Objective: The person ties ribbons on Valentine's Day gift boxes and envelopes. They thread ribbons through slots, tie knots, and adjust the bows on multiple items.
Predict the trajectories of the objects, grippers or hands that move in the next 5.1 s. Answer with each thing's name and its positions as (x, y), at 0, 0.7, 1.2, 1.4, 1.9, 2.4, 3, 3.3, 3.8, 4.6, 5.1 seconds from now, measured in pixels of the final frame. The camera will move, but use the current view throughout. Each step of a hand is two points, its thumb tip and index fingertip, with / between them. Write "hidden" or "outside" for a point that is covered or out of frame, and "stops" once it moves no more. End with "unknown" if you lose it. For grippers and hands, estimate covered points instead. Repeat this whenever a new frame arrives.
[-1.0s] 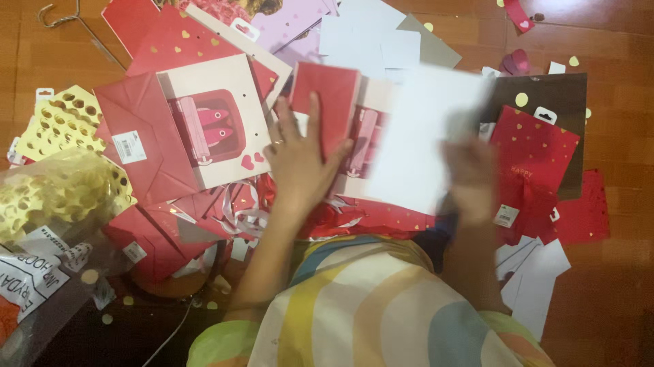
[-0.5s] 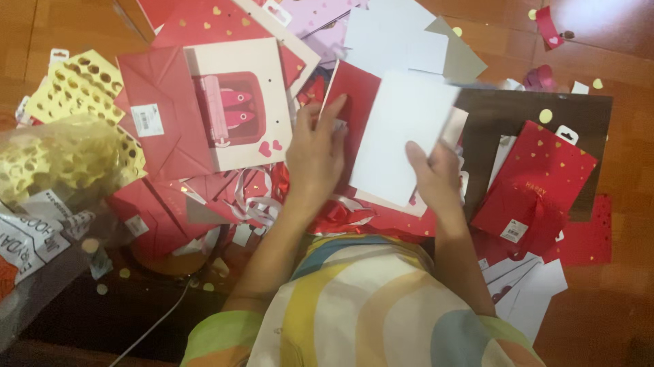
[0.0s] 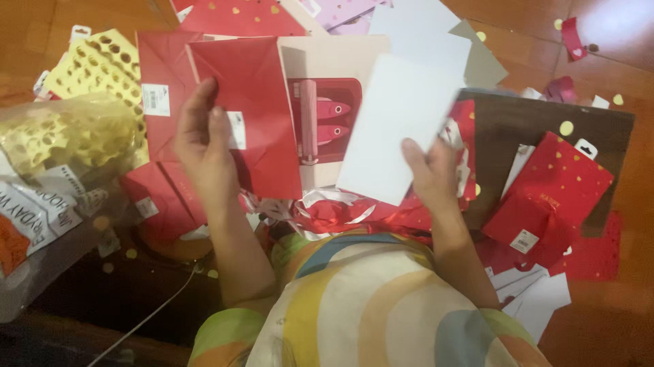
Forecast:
white rectangular card: (399, 129) (455, 140) (438, 123) (388, 122) (434, 94) (459, 40) (469, 51) stops
red and cream gift bag with pink fish design: (286, 115) (393, 159) (260, 90) (249, 95) (249, 97) (260, 102) (370, 102) (382, 109) (387, 110) (382, 98) (381, 98)
left hand: (224, 111)/(214, 84) (348, 129)/(358, 114) (191, 98)/(182, 82) (191, 100)/(173, 85) (360, 118)/(346, 74) (342, 126)/(358, 60) (375, 135)/(361, 46) (375, 135)/(371, 63) (382, 134)/(385, 110) (392, 133)/(404, 111) (407, 137)/(402, 128)
right hand: (407, 143)/(403, 131) (478, 149)/(477, 136) (461, 138)/(455, 118) (410, 134)/(404, 123) (444, 119)/(472, 87) (460, 67)/(476, 39) (444, 101)/(445, 82) (405, 123)/(407, 116) (526, 130)/(526, 121) (420, 135)/(426, 130) (425, 135)/(429, 129)

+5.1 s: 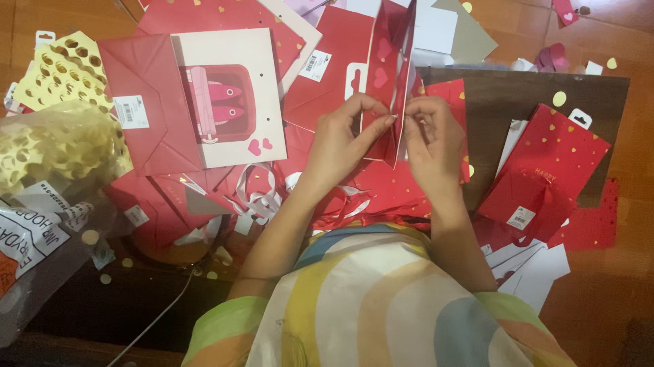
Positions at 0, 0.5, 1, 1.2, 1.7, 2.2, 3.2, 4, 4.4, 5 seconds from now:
red and cream gift bag with pink fish design: (358, 82) (358, 78) (356, 74) (356, 74) (355, 77) (358, 80) (348, 106) (355, 117) stops
left hand: (387, 121)/(382, 112) (390, 121)/(384, 116) (391, 126)/(384, 119) (390, 128)/(380, 123) (391, 128)/(387, 121) (395, 123)/(389, 119) (387, 104)/(399, 82) (394, 112)/(408, 83) (398, 111)/(414, 87) (394, 105)/(395, 94)
right hand: (407, 118)/(410, 111) (410, 119)/(411, 110) (406, 120)/(410, 114) (404, 121)/(409, 112) (413, 118)/(409, 109) (434, 122)/(422, 116) (419, 105)/(420, 102) (429, 104)/(424, 83) (421, 113)/(425, 87) (414, 113)/(414, 93)

